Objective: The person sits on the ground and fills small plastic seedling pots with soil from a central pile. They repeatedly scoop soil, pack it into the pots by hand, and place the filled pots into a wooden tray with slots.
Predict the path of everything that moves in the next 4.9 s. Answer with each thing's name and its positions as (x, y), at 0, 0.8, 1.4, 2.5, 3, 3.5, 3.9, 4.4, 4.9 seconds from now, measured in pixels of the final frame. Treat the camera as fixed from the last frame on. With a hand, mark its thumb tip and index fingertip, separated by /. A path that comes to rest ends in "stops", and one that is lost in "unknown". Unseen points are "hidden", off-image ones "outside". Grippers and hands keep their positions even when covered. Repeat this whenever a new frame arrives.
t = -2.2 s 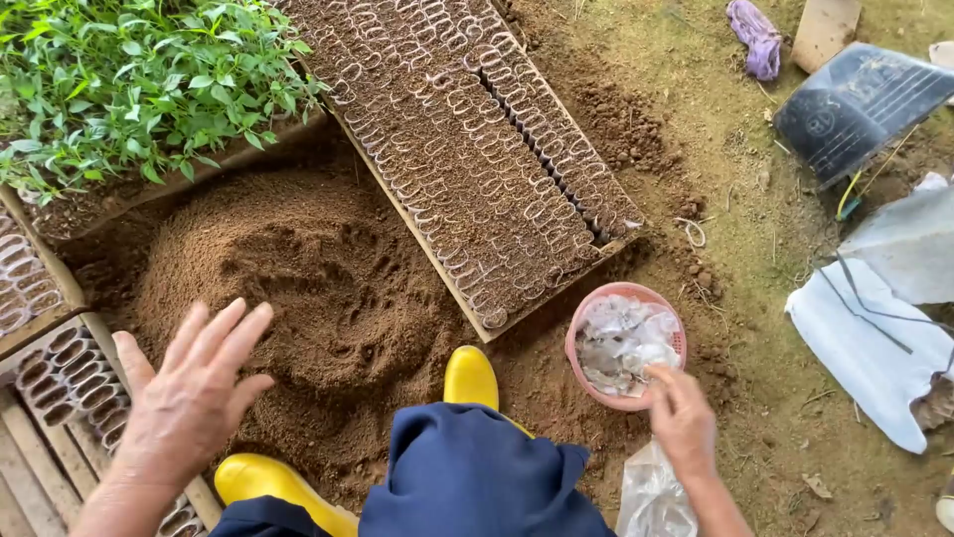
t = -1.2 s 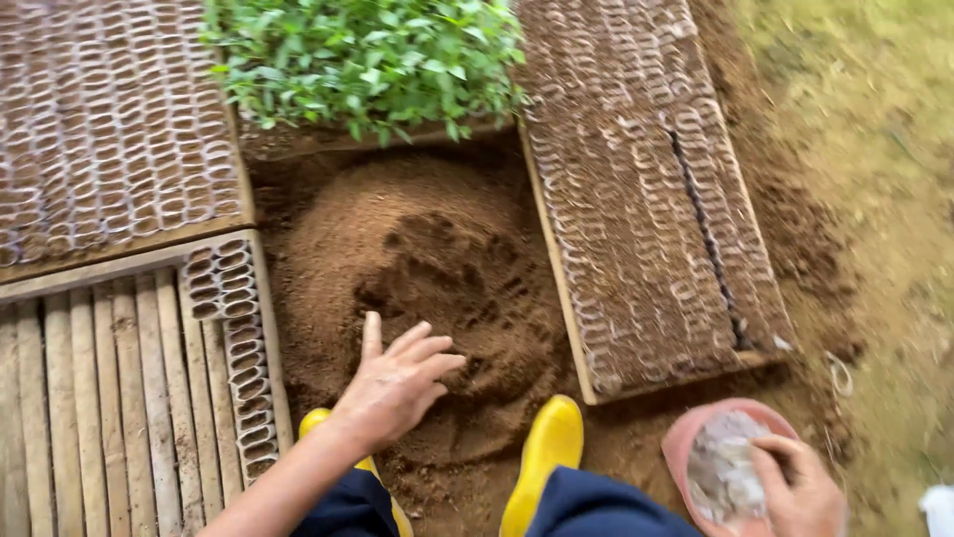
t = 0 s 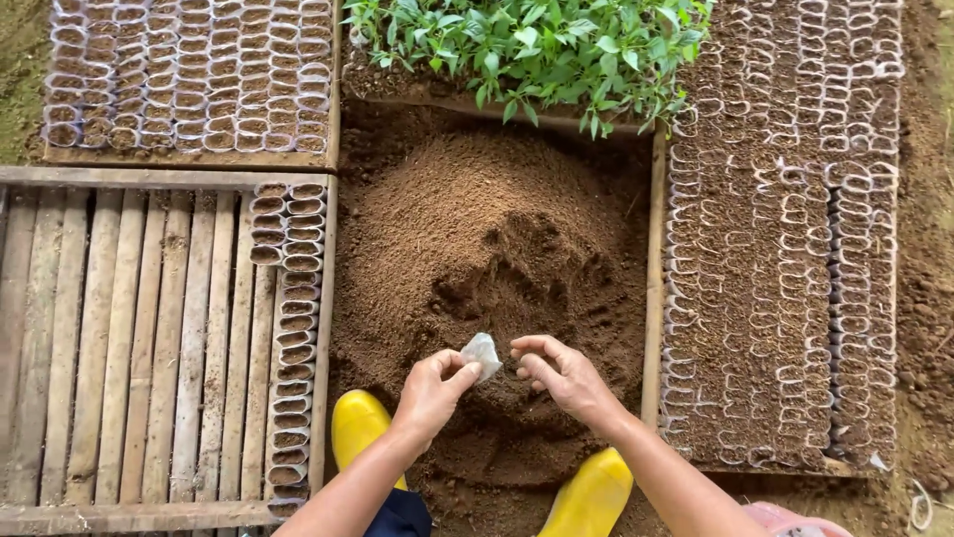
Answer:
small translucent plastic seedling bag: (480, 357) (481, 376) (510, 382) (884, 441) (939, 534) stops
small translucent plastic seedling bag: hidden hidden hidden hidden hidden hidden outside (584, 351) (522, 372)
left hand: (478, 367)/(477, 375) (477, 382)/(486, 404) (504, 382)/(504, 381) (497, 411)/(498, 398) (505, 425)/(508, 407) (499, 428)/(502, 410) (506, 428)/(513, 414) (563, 390)/(553, 345) (515, 379)/(506, 383)
right hand: (524, 358)/(511, 344) (523, 390)/(509, 371) (516, 385)/(509, 388) (903, 454)/(910, 450) outside outside outside (606, 362)/(605, 360) (535, 357)/(515, 339)

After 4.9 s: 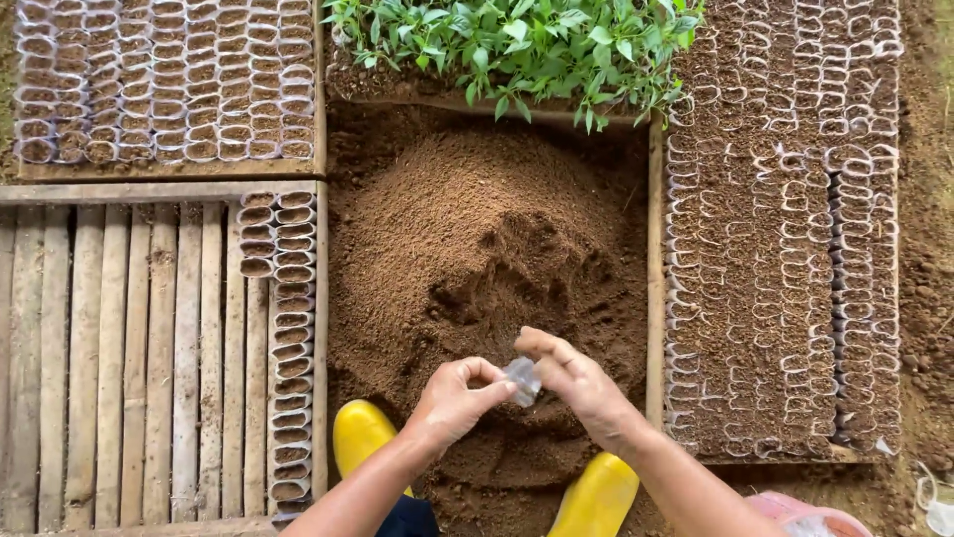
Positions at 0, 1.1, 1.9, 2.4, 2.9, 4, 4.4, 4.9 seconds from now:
small translucent plastic seedling bag: (520, 380) (526, 390) (524, 413) (528, 424) (516, 388) (515, 351) (519, 350) (506, 353)
left hand: (514, 387)/(504, 392) (512, 402)/(505, 404) (518, 417)/(525, 398) (525, 433)/(515, 424) (484, 395)/(505, 395) (496, 358)/(497, 368) (506, 365)/(500, 372) (498, 361)/(496, 368)
right hand: (533, 366)/(513, 346) (533, 406)/(532, 392) (538, 415)/(534, 410) (540, 414)/(535, 408) (524, 386)/(513, 379) (555, 343)/(547, 336) (548, 330)/(533, 326) (552, 341)/(546, 311)

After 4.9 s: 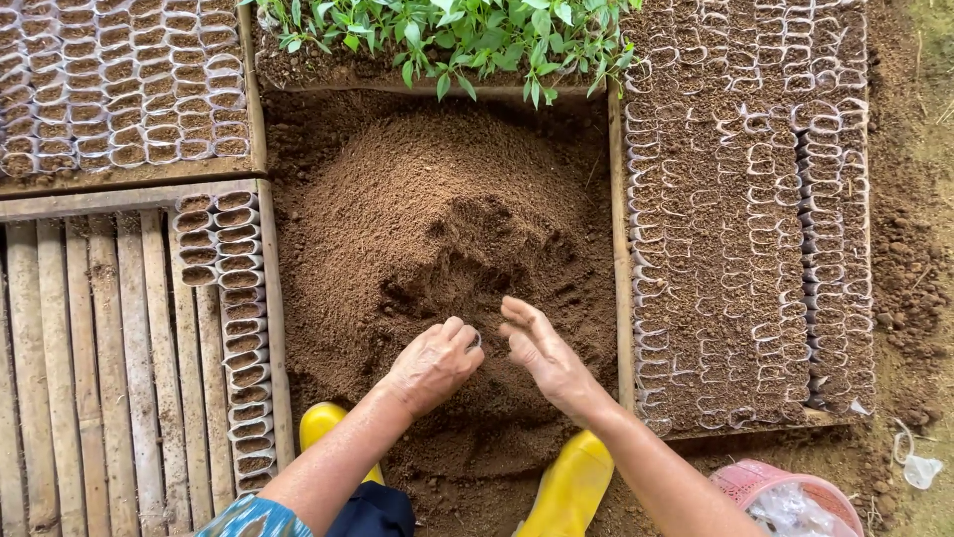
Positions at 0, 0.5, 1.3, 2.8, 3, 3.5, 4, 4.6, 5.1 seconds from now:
small translucent plastic seedling bag: (473, 342) (471, 341) (473, 340) (468, 340) (469, 344) (475, 338) (454, 348) (415, 339) (575, 442)
left hand: (464, 350)/(464, 357) (459, 354)/(467, 361) (454, 356)/(470, 360) (468, 354)/(461, 358) (472, 358)/(466, 359) (479, 378)/(478, 309) (466, 362)/(470, 328) (431, 370)/(432, 327) outside/(624, 412)
right hand: (506, 331)/(505, 297) (521, 382)/(514, 363) (478, 324)/(476, 309) (499, 353)/(471, 340) (486, 363)/(469, 345) (493, 354)/(489, 345) (523, 328)/(466, 310) (512, 380)/(495, 358) (862, 246)/(774, 257)

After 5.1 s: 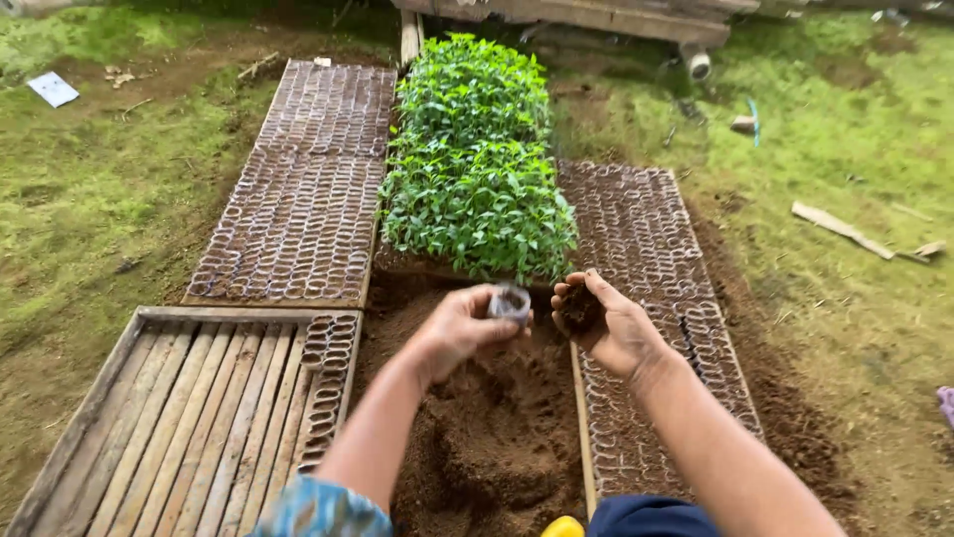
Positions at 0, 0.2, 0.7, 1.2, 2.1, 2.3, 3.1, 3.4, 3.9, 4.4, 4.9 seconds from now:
small translucent plastic seedling bag: (510, 304) (510, 382) (512, 403) (502, 405) (490, 402) (498, 385) (494, 392) (499, 390) (489, 402) (494, 406) (492, 413)
left hand: (524, 330)/(524, 305) (523, 401)/(521, 377) (523, 419)/(521, 392) (518, 420)/(510, 387) (505, 430)/(492, 374) (476, 386)/(493, 379) (494, 394)/(498, 373) (519, 405)/(508, 369) (506, 404)/(502, 380) (506, 422)/(503, 395) (509, 427)/(509, 397)
right hand: (589, 276)/(570, 281) (585, 294)/(568, 297) (550, 321)/(536, 339) (527, 329)/(513, 355) (493, 404)/(499, 402) (496, 393)/(500, 392) (508, 404)/(492, 383) (509, 409)/(499, 389) (516, 413)/(492, 403) (542, 400)/(494, 391) (540, 413)/(483, 400)

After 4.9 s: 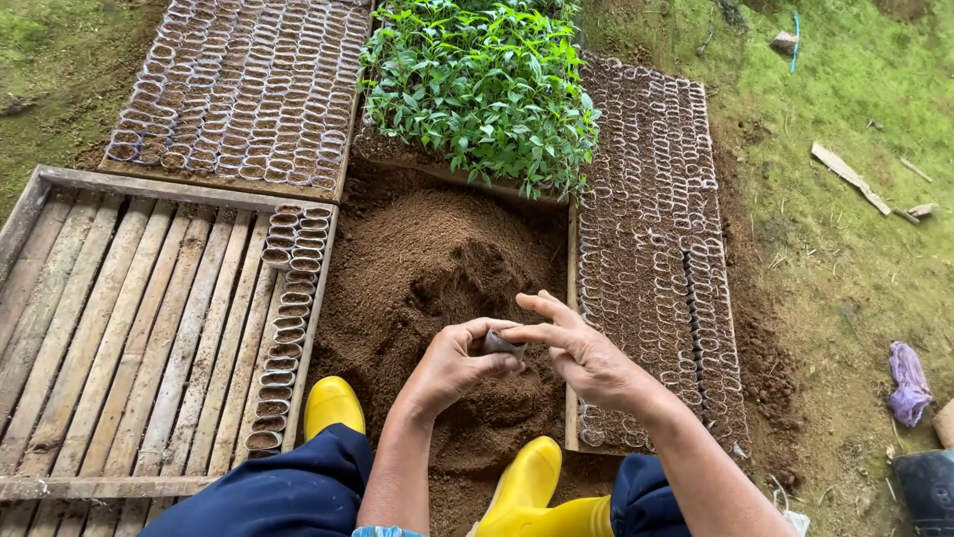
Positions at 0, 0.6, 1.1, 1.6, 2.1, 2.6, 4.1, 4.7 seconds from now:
small translucent plastic seedling bag: (502, 345) (492, 327) (489, 334) (499, 339) (505, 342) (503, 343) (508, 345) (521, 344)
left hand: (523, 363)/(522, 328) (506, 343)/(500, 308) (506, 343)/(502, 321) (514, 350)/(514, 329) (516, 355)/(518, 327) (522, 357)/(524, 333) (524, 348)/(528, 337) (517, 345)/(525, 323)
right hand: (562, 352)/(498, 332) (561, 309)/(515, 293) (504, 390)/(509, 367) (542, 314)/(537, 311) (537, 307)/(523, 294) (535, 363)/(500, 339) (546, 360)/(507, 330) (545, 346)/(529, 332)

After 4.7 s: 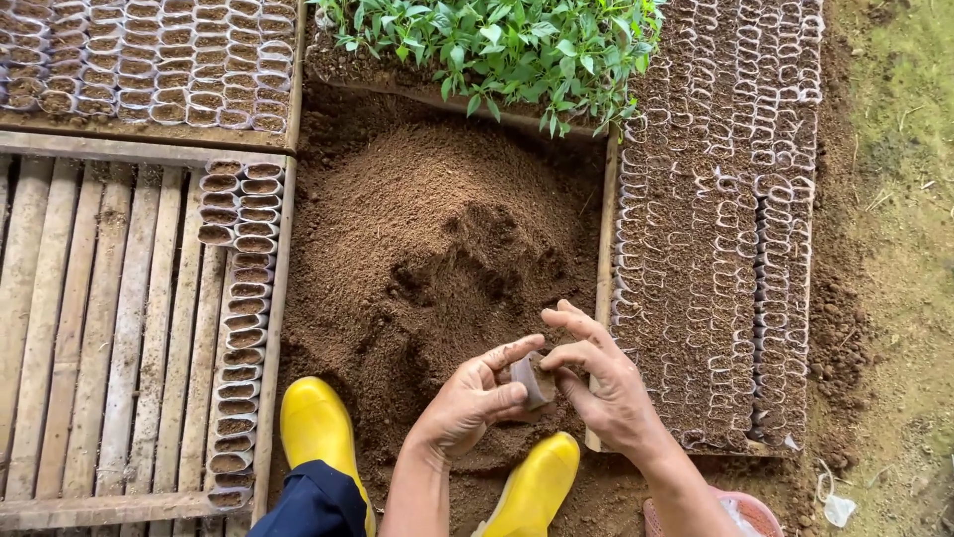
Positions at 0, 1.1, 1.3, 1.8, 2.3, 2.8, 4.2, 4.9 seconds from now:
small translucent plastic seedling bag: (532, 379) (512, 367) (499, 368) (497, 373) (501, 383) (504, 384) (523, 370) (519, 369)
left hand: (526, 393)/(540, 340) (524, 393)/(529, 347) (526, 386)/(526, 357) (513, 390)/(520, 367) (524, 401)/(531, 373) (523, 393)/(531, 375) (531, 381)/(532, 344) (529, 388)/(525, 355)
right hand: (565, 379)/(543, 367) (562, 362)/(543, 320) (530, 402)/(525, 371) (550, 356)/(540, 342) (553, 399)/(494, 374) (541, 392)/(491, 365) (539, 377)/(531, 323) (558, 391)/(529, 345)

